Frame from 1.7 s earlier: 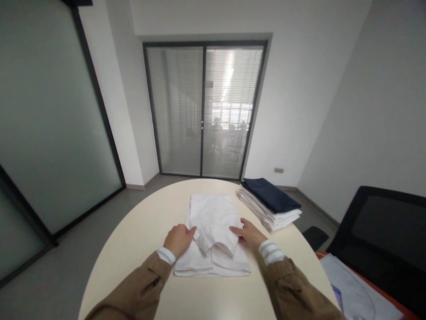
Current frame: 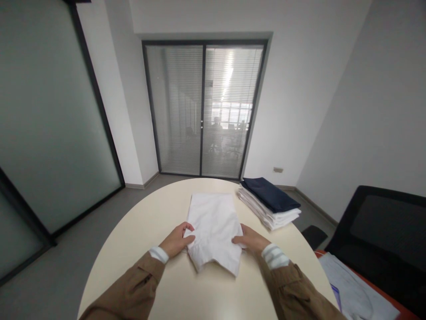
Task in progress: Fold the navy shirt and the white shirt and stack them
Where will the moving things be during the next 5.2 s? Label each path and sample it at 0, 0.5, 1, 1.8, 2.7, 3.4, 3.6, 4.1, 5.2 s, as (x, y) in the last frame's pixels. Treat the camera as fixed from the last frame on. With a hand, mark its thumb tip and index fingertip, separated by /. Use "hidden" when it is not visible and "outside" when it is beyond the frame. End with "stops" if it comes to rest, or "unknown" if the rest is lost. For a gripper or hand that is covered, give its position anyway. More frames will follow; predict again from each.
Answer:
white shirt: (213, 230) (213, 233) (214, 243) (213, 256) (214, 267) (214, 268) (214, 268) (215, 263) (216, 250)
left hand: (193, 236)/(192, 231) (188, 245)/(190, 237) (189, 227)/(187, 226) (189, 224)/(187, 214) (188, 215)/(190, 212) (187, 216)/(187, 218) (191, 213)/(189, 210) (192, 212)/(189, 207) (212, 254)/(218, 235)
right hand: (232, 242)/(228, 230) (231, 241)/(228, 222) (233, 233)/(237, 217) (234, 230)/(230, 225) (234, 219)/(232, 212) (234, 219)/(233, 222) (236, 213)/(231, 212) (232, 213)/(229, 210) (223, 234)/(221, 219)

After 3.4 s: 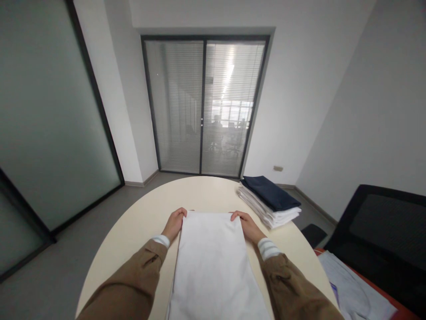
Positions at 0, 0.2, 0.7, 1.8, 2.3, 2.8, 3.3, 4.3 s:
white shirt: (213, 266) (213, 266) (215, 261) (216, 248) (213, 233) (212, 230) (212, 228) (213, 223)
left hand: (186, 214)/(186, 216) (190, 211)/(188, 208) (191, 210)/(189, 205) (212, 252)/(217, 233) (206, 244)/(210, 232) (203, 235)/(208, 228) (200, 240)/(203, 228) (189, 228)/(188, 223)
right hand: (233, 217)/(233, 220) (236, 211)/(231, 210) (232, 211)/(228, 208) (223, 232)/(220, 217) (216, 235)/(214, 220) (211, 245)/(211, 224) (224, 231)/(227, 218) (234, 228)/(232, 218)

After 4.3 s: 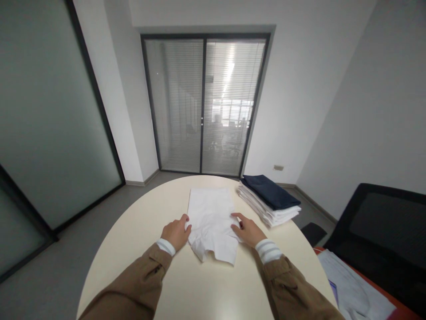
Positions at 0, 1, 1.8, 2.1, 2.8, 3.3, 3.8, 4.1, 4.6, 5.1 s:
white shirt: (212, 221) (212, 223) (212, 220) (211, 215) (212, 214) (211, 215) (211, 215) (212, 217) (211, 219) (212, 233)
left hand: (189, 226)/(188, 221) (197, 234)/(195, 225) (196, 234)/(197, 222) (196, 221)/(194, 212) (198, 222)/(194, 217) (196, 230)/(191, 231) (195, 241)/(197, 231) (196, 241)/(198, 235) (201, 232)/(191, 244) (209, 245)/(213, 225)
right hand: (234, 226)/(232, 216) (231, 229)/(228, 226) (231, 235)/(228, 224) (233, 221)/(232, 213) (235, 218)/(236, 215) (234, 237)/(231, 227) (234, 242)/(232, 231) (230, 221)/(238, 231) (216, 238)/(210, 227) (218, 250)/(216, 244)

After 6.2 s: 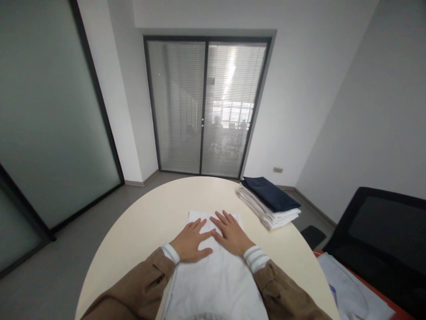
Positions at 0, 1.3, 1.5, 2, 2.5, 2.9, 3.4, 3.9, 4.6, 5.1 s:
white shirt: (213, 265) (211, 269) (212, 266) (210, 257) (211, 253) (211, 251) (210, 250) (212, 250) (209, 242) (209, 238)
left hand: (211, 250)/(214, 231) (206, 234)/(204, 218) (210, 245)/(212, 225) (206, 236)/(204, 217) (200, 234)/(202, 219) (192, 226)/(190, 216) (190, 227)/(184, 228) (194, 229)/(188, 223) (189, 225)/(186, 219) (192, 222)/(191, 218)
right hand: (214, 232)/(211, 219) (210, 247)/(210, 222) (211, 242)/(211, 219) unknown

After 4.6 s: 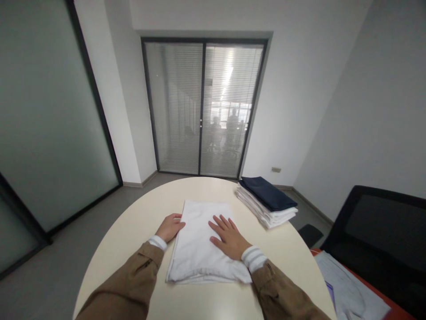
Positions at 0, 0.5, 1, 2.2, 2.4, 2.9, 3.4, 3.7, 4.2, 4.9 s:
left hand: (188, 224)/(185, 218) (191, 222)/(190, 217) (188, 218)/(185, 214) (188, 232)/(191, 220) (188, 231)/(191, 222) (190, 230)/(193, 223) (190, 227)/(192, 226) (189, 226)/(191, 224) (186, 225)/(183, 227) (189, 216)/(188, 213)
right hand: (213, 236)/(211, 222) (224, 223)/(230, 209) (229, 230)/(227, 212) (232, 228)/(226, 219) (232, 227)/(226, 217) (231, 227)/(226, 219) (232, 225)/(227, 216) (233, 223)/(229, 218) unknown

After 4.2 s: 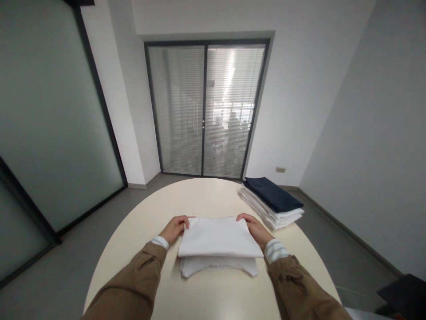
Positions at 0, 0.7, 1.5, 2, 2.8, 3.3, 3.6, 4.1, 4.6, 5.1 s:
left hand: (190, 227)/(187, 229) (194, 218)/(192, 215) (207, 239)/(208, 222) (206, 239)/(208, 222) (212, 238)/(211, 222) (213, 242)/(212, 223) (216, 246)/(212, 223) (212, 237)/(206, 220) (205, 231)/(207, 220) (205, 231)/(203, 218)

